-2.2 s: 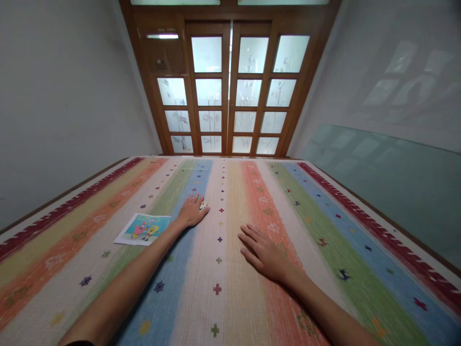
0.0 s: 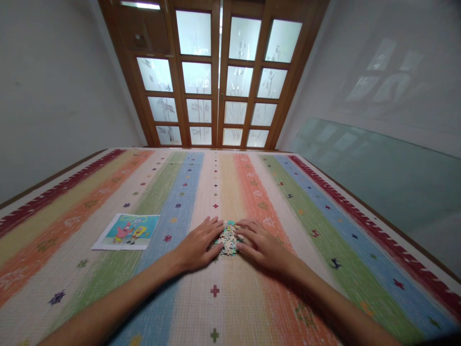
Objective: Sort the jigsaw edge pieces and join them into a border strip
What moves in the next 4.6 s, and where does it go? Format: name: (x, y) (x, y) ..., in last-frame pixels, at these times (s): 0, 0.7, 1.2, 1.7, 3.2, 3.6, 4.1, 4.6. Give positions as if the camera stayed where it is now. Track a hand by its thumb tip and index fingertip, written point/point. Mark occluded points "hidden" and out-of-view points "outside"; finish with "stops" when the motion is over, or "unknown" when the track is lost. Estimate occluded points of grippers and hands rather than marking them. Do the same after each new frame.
white and teal jigsaw piece: hidden hidden hidden hidden hidden hidden (205, 252) (192, 215)
left hand: (222, 246)/(228, 229) (221, 252)/(222, 241) (219, 249)/(219, 246) (218, 248)/(218, 250) (218, 255)/(223, 228) (206, 255)/(215, 238) (203, 251)/(203, 253) (190, 213)/(186, 218)
right hand: (239, 245)/(233, 235) (243, 246)/(236, 245) (239, 249)/(234, 244) (244, 247)/(237, 247) (234, 260)/(228, 229) (238, 259)/(231, 229) (240, 253)/(233, 231) (241, 253)/(233, 235)

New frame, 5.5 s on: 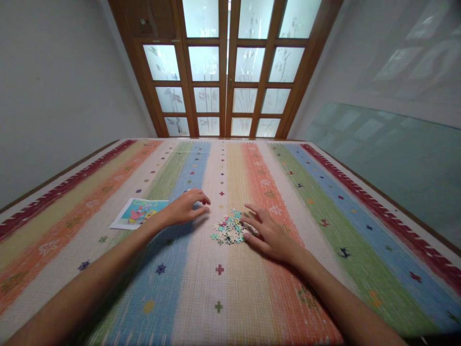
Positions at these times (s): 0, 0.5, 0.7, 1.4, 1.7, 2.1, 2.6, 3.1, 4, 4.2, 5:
teal jigsaw piece: hidden (217, 224) (212, 216) (200, 195) (195, 187) (194, 188) stops
light turquoise jigsaw piece: hidden hidden hidden hidden hidden hidden hidden hidden (215, 220) (213, 220) (206, 204)
left hand: (207, 208)/(207, 208) (217, 227)/(218, 231) (210, 214)/(211, 221) (196, 186)/(196, 189) (195, 191)/(198, 187) (200, 200)/(199, 192) (192, 201)/(193, 191) (189, 197)/(190, 183) (213, 220)/(214, 223) (213, 221)/(214, 223) (219, 245)/(222, 250)

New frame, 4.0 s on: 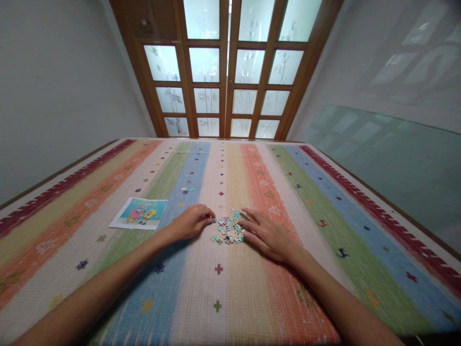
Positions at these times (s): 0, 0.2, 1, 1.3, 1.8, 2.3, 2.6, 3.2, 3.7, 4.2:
light turquoise jigsaw piece: (214, 220) (213, 220) (206, 204) (203, 198) (197, 187) stops
left hand: (213, 220)/(214, 223) (213, 221)/(213, 223) (218, 244)/(221, 250) (201, 202)/(205, 197) (200, 191)/(200, 184) (188, 187)/(193, 183) (186, 197)/(199, 193) (182, 193)/(194, 187) (184, 193)/(193, 189) (222, 239)/(224, 235)

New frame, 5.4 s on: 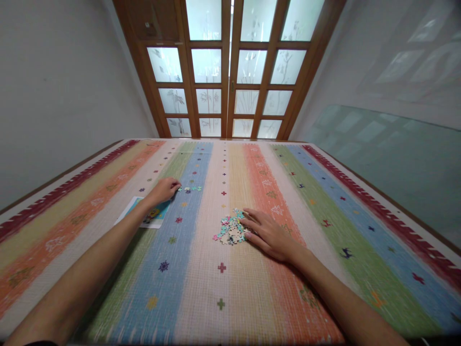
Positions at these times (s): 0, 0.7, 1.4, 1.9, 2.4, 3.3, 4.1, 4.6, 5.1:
green and yellow jigsaw piece: hidden hidden hidden (226, 235) (215, 204) (202, 193) stops
left hand: (180, 187)/(181, 190) (183, 185)/(185, 186) (224, 247)/(225, 245) (225, 243)/(225, 246) (213, 202)/(215, 207) (200, 197)/(205, 196) (197, 194)/(204, 188) (231, 232)/(234, 231) (235, 232)/(234, 237)

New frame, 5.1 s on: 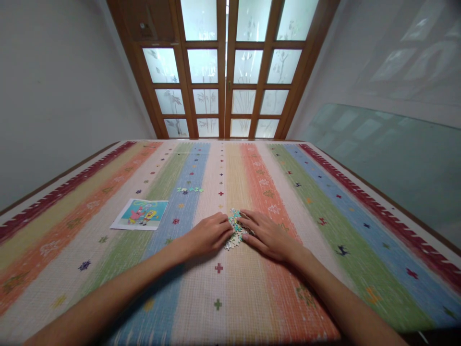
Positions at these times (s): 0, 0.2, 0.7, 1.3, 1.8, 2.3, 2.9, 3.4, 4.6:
blue-green jigsaw piece: (232, 229) (212, 220) (174, 196) (174, 196) stops
small teal jigsaw piece: hidden hidden hidden hidden hidden hidden hidden (227, 227) (179, 196)
left hand: (231, 232)/(230, 237) (210, 219)/(209, 225) (174, 197)/(173, 201) (177, 199)/(177, 198) (214, 222)/(216, 220) (229, 229)/(228, 230) (227, 231)/(227, 231) (227, 231)/(226, 233) (182, 198)/(180, 200)

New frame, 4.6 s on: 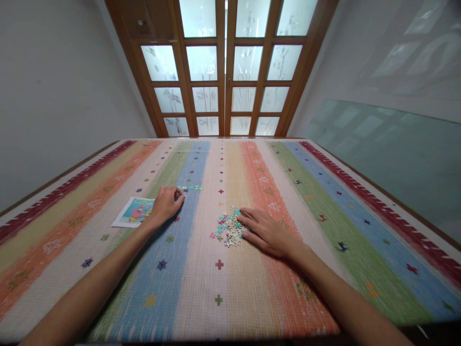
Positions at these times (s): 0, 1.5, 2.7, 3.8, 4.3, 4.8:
pale jigsaw piece: hidden hidden (224, 214) (193, 196) (190, 193) (189, 193)
left hand: (183, 196)/(181, 198) (206, 209)/(207, 208) (224, 214)/(227, 216) (190, 198)/(190, 200) stops

